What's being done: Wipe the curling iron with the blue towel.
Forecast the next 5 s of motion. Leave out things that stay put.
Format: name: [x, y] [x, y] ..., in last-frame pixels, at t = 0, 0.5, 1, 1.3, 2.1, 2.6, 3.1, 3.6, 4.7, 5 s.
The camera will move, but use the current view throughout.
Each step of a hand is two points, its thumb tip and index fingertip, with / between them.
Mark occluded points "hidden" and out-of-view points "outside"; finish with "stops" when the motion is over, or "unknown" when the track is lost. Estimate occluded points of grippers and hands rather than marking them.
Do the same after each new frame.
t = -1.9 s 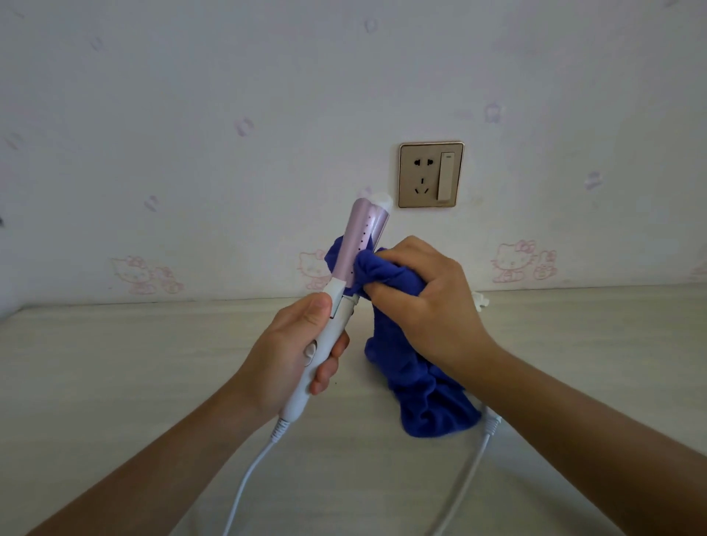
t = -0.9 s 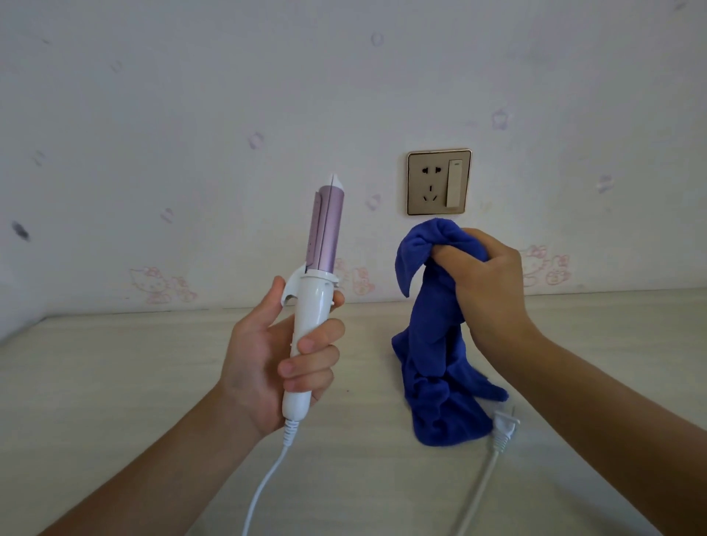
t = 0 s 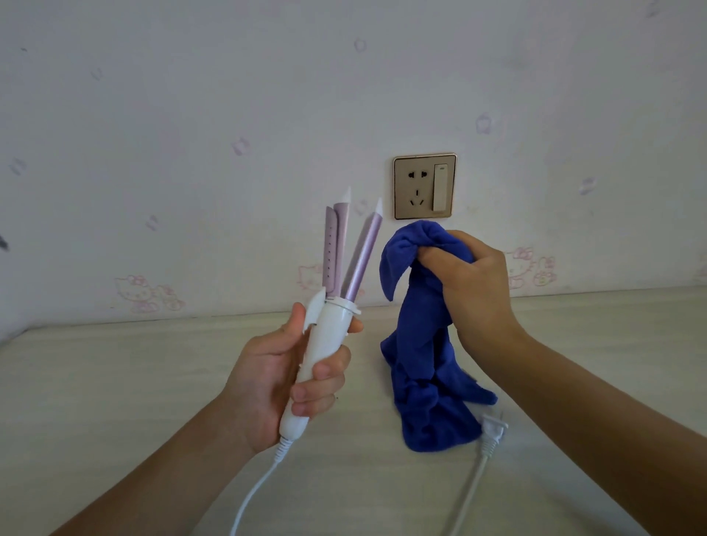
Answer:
pink and white curling iron: [333, 316] [358, 343] [334, 310] [354, 333] [345, 326] [347, 330] [345, 334] [338, 328] [347, 340] [329, 328]
blue towel: [423, 337] [434, 337] [411, 358] [433, 332] [420, 357] [417, 360] [423, 355] [415, 363] [432, 347] [405, 377]
left hand: [313, 306]/[363, 329] [344, 330]/[384, 361] [320, 301]/[354, 327] [341, 323]/[366, 346] [336, 317]/[363, 342] [337, 324]/[354, 350] [336, 326]/[348, 356] [329, 322]/[344, 353] [337, 329]/[343, 364] [322, 321]/[336, 348]
right hand: [422, 249]/[417, 237] [422, 243]/[413, 225] [366, 292]/[360, 282] [433, 244]/[418, 226] [377, 283]/[375, 278] [378, 296]/[375, 293] [394, 282]/[372, 280] [373, 303]/[354, 296] [415, 258]/[398, 246] [363, 312]/[346, 309]

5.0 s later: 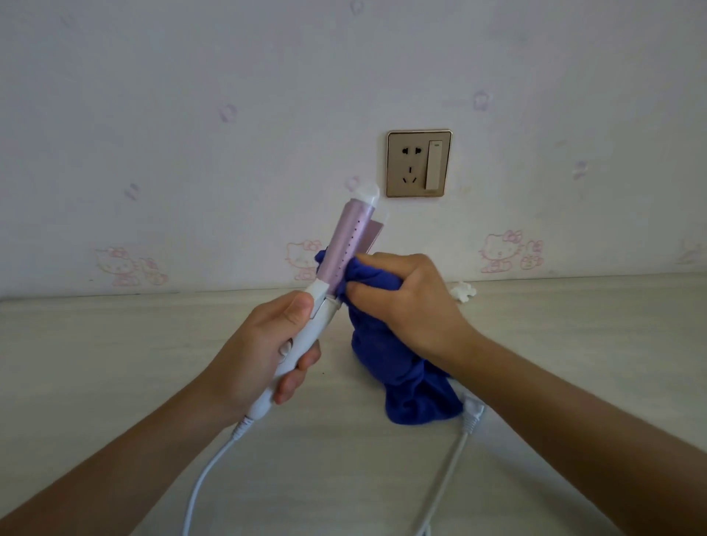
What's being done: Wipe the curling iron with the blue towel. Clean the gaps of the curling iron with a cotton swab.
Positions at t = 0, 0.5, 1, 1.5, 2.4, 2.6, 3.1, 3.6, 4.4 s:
pink and white curling iron: [317, 303] [327, 319] [317, 307] [310, 318] [257, 359] [261, 369] stops
blue towel: [392, 351] [420, 317] [386, 355] [408, 332] [424, 347] [430, 343] [443, 338] stops
white cotton swab: hidden outside outside outside outside outside outside [410, 481] [378, 384]
left hand: [310, 294]/[324, 323] [319, 306]/[324, 340] [305, 299]/[322, 332] [309, 308]/[313, 335] [283, 369]/[265, 336] [324, 409]/[307, 406] outside outside [360, 407]/[371, 411]
right hand: [352, 287]/[335, 283] [411, 229]/[398, 212] [352, 288]/[337, 277] [392, 266]/[382, 263] [445, 314]/[437, 291] [471, 327]/[461, 300] outside outside [387, 412]/[418, 433]

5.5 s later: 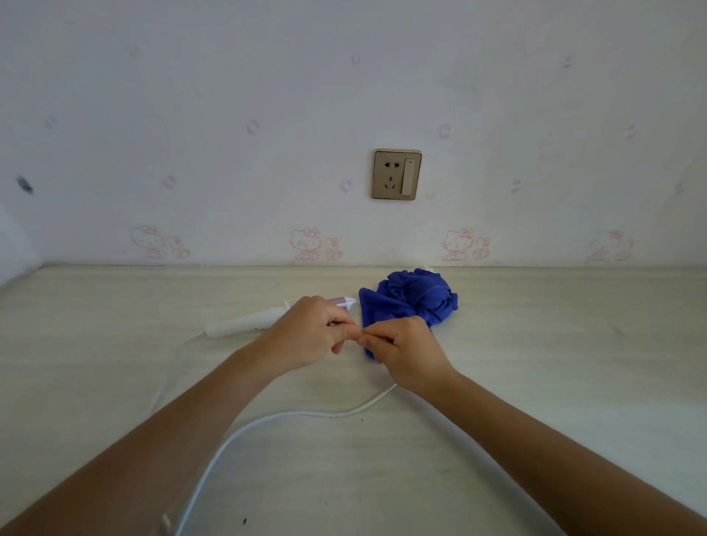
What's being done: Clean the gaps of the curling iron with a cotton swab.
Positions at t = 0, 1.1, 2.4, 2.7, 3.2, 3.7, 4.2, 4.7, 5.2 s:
pink and white curling iron: [274, 316] [280, 304] [288, 306] [289, 309] [290, 305] [291, 306] [288, 307] stops
white cotton swab: [361, 333] [315, 323] [323, 315] [319, 323] [321, 316] [319, 314] [316, 320] [307, 338] [304, 354]
left hand: [360, 328]/[349, 348] [276, 282]/[299, 301] [288, 286]/[312, 291] [285, 289]/[310, 302] [291, 292]/[297, 299] [284, 294]/[302, 303] [292, 291]/[300, 301] [289, 294]/[301, 308] [282, 291]/[301, 305]
right hand: [361, 336]/[375, 357] [310, 311]/[307, 315] [311, 310]/[308, 318] [308, 317]/[303, 325] [309, 309]/[309, 319] [312, 313]/[306, 320] [306, 317]/[302, 325] [299, 331]/[292, 337] [295, 344]/[291, 349]

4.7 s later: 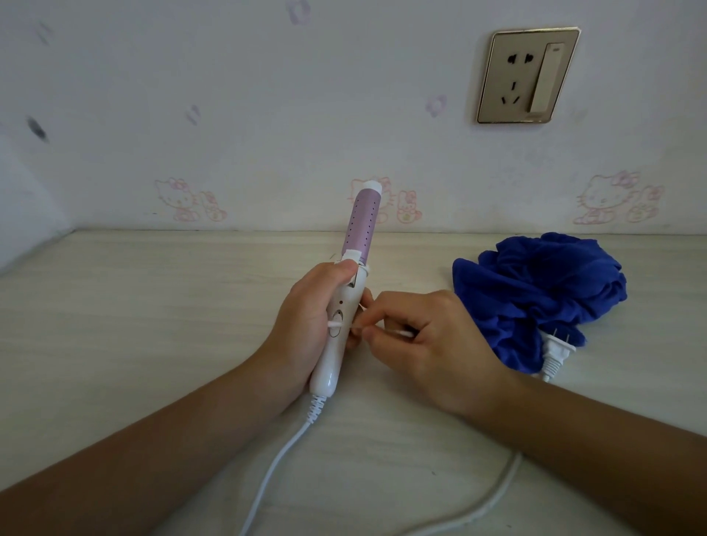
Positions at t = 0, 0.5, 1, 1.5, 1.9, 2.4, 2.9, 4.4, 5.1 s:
white cotton swab: [371, 328] [365, 350] [362, 356] [381, 312] [401, 298] [399, 304] [378, 328] [390, 316] [393, 307]
left hand: [352, 266]/[368, 288] [341, 262]/[366, 283] [341, 265]/[365, 281] [341, 274]/[367, 294] [349, 263]/[371, 291] [342, 263]/[376, 316] [352, 263]/[373, 288] [345, 268]/[370, 284] [341, 281]/[377, 285]
right hand: [367, 325]/[357, 334] [362, 345]/[355, 353] [362, 351]/[361, 363] [380, 306]/[377, 320] [391, 294]/[386, 304] [387, 299]/[379, 311] [376, 321]/[371, 333] [387, 310]/[383, 322] [393, 299]/[385, 308]

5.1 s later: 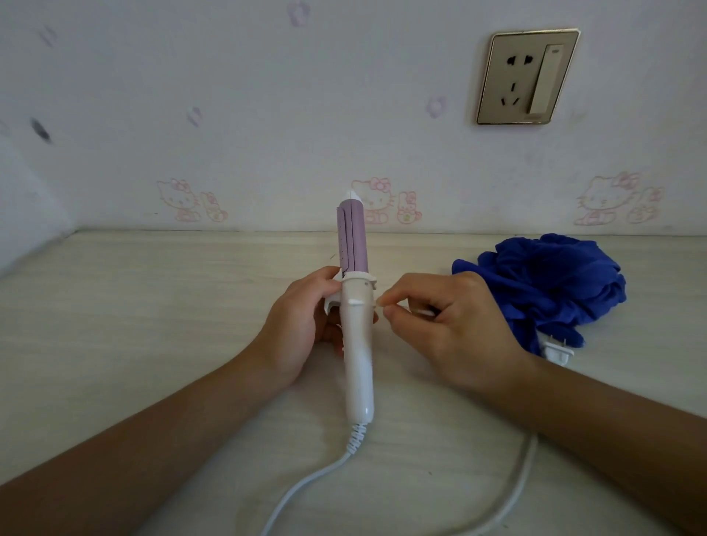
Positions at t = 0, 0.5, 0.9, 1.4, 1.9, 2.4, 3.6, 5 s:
pink and white curling iron: [357, 298] [354, 302] [353, 301] [348, 301] [341, 294] [346, 295] [356, 311] [345, 309]
white cotton swab: [391, 307] [385, 323] [385, 317] [375, 366] [378, 398] [388, 340] [397, 323] [373, 399]
left hand: [340, 281]/[376, 285] [354, 266]/[371, 293] [348, 268]/[372, 295] [340, 268]/[368, 291] [329, 265]/[359, 283] [355, 262]/[364, 284] [363, 287]/[375, 288] [345, 282]/[364, 283]
right hand: [391, 299]/[383, 309] [381, 316]/[375, 326] [383, 311]/[378, 322] [373, 360]/[373, 374] [376, 394]/[375, 409] [384, 335]/[382, 349] [393, 317]/[389, 330] [373, 386]/[372, 402]

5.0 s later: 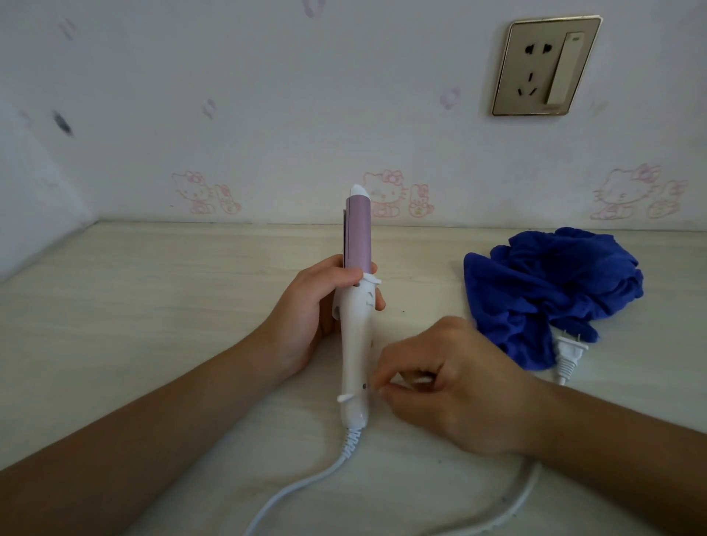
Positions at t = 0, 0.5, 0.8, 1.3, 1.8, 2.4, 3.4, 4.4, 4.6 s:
white cotton swab: [383, 388] [383, 387] [385, 366] [390, 347] [395, 322] [398, 328] [398, 342] [416, 300] [415, 302]
left hand: [356, 273]/[375, 274] [360, 273]/[374, 276] [377, 269]/[370, 281] [376, 275]/[380, 289] [372, 278]/[379, 281] [383, 283]/[392, 290] [375, 282]/[386, 285] [371, 283]/[384, 287] [370, 285]/[383, 284]
right hand: [384, 376]/[382, 391] [384, 382]/[386, 400] [382, 365]/[381, 378] [391, 340]/[389, 356] [397, 319]/[389, 330] [400, 325]/[392, 335] [393, 339]/[394, 355] [413, 301]/[407, 309] [412, 301]/[406, 308]

